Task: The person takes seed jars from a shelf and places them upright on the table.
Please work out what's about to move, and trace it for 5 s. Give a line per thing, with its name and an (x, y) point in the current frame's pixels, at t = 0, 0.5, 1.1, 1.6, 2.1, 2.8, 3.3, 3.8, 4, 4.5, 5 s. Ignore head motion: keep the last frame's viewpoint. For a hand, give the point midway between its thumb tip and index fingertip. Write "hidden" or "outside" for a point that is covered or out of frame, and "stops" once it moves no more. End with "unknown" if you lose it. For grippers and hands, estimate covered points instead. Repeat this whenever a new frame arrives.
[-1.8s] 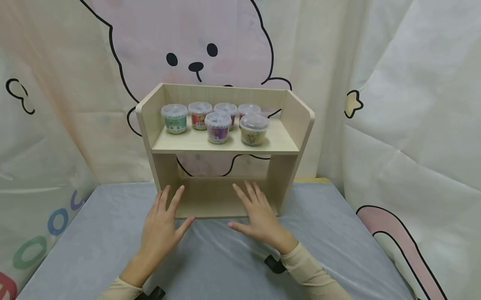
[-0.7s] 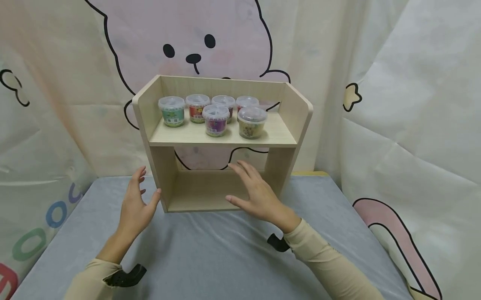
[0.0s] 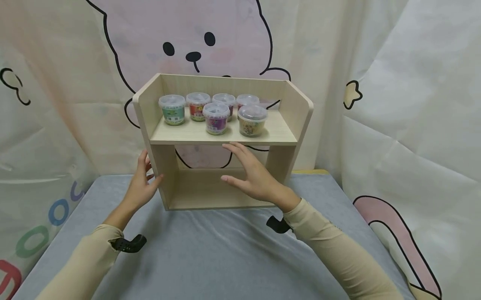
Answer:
purple-label seed jar: (216, 119) (216, 119) (216, 118) (214, 119) (208, 123) (196, 164) (185, 204) (180, 221) stops
right hand: (225, 161) (223, 125) (221, 106) (218, 109) (210, 114) (198, 158) (186, 203) (181, 219) (180, 221) stops

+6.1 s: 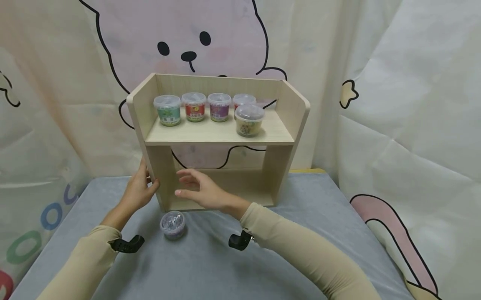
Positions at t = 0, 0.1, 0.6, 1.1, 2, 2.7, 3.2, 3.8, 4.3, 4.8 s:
green-label seed jar: (168, 111) (168, 111) (168, 111) (168, 111) (167, 111) (162, 115) (161, 117) (160, 118) (165, 119) (178, 126)
right hand: (178, 183) (178, 176) (181, 124) (176, 106) (176, 101) (169, 106) (167, 106) (165, 108) (169, 110) (184, 116)

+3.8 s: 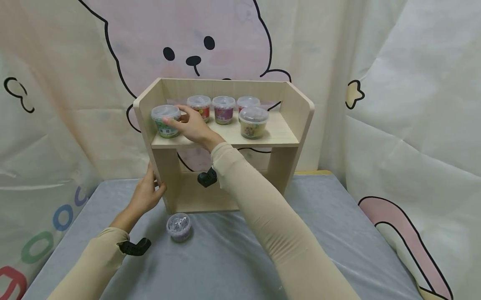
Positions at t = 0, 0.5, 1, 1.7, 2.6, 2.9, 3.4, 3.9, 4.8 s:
green-label seed jar: (166, 121) (170, 122) (182, 128) (189, 152) (202, 176) (202, 188) (201, 207) (202, 221) (202, 224)
right hand: (170, 111) (174, 113) (188, 119) (195, 143) (207, 170) (205, 184) (204, 206) (205, 218) (205, 222)

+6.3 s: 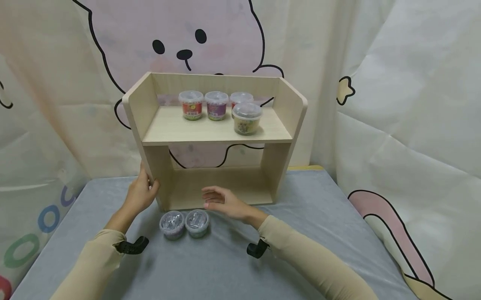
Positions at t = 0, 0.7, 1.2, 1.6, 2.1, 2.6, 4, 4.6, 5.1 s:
yellow-label seed jar: (247, 119) (247, 119) (247, 119) (247, 119) (247, 119) (247, 119) (250, 131) (243, 148) (237, 167)
right hand: (205, 199) (218, 179) (244, 146) (266, 125) (267, 107) (256, 108) (258, 122) (251, 141) (245, 161)

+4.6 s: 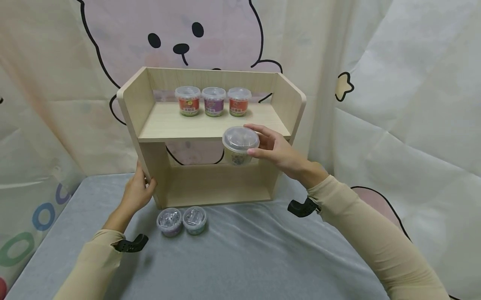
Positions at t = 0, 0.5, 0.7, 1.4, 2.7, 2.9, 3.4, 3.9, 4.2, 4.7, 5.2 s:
yellow-label seed jar: (240, 145) (235, 165) (232, 172) (224, 194) (220, 219) stops
right hand: (249, 139) (243, 159) (240, 166) (230, 191) (227, 217) (226, 218) (226, 217) (230, 211) (231, 208) (232, 192) (224, 169)

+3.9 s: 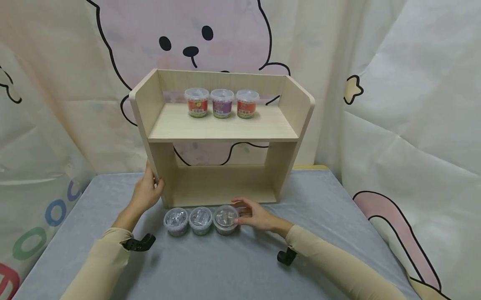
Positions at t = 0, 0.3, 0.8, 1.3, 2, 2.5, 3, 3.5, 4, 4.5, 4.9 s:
right hand: (236, 212) (237, 209) (238, 193) (232, 169) (218, 131) (212, 107) (205, 102) (201, 99) (200, 94) stops

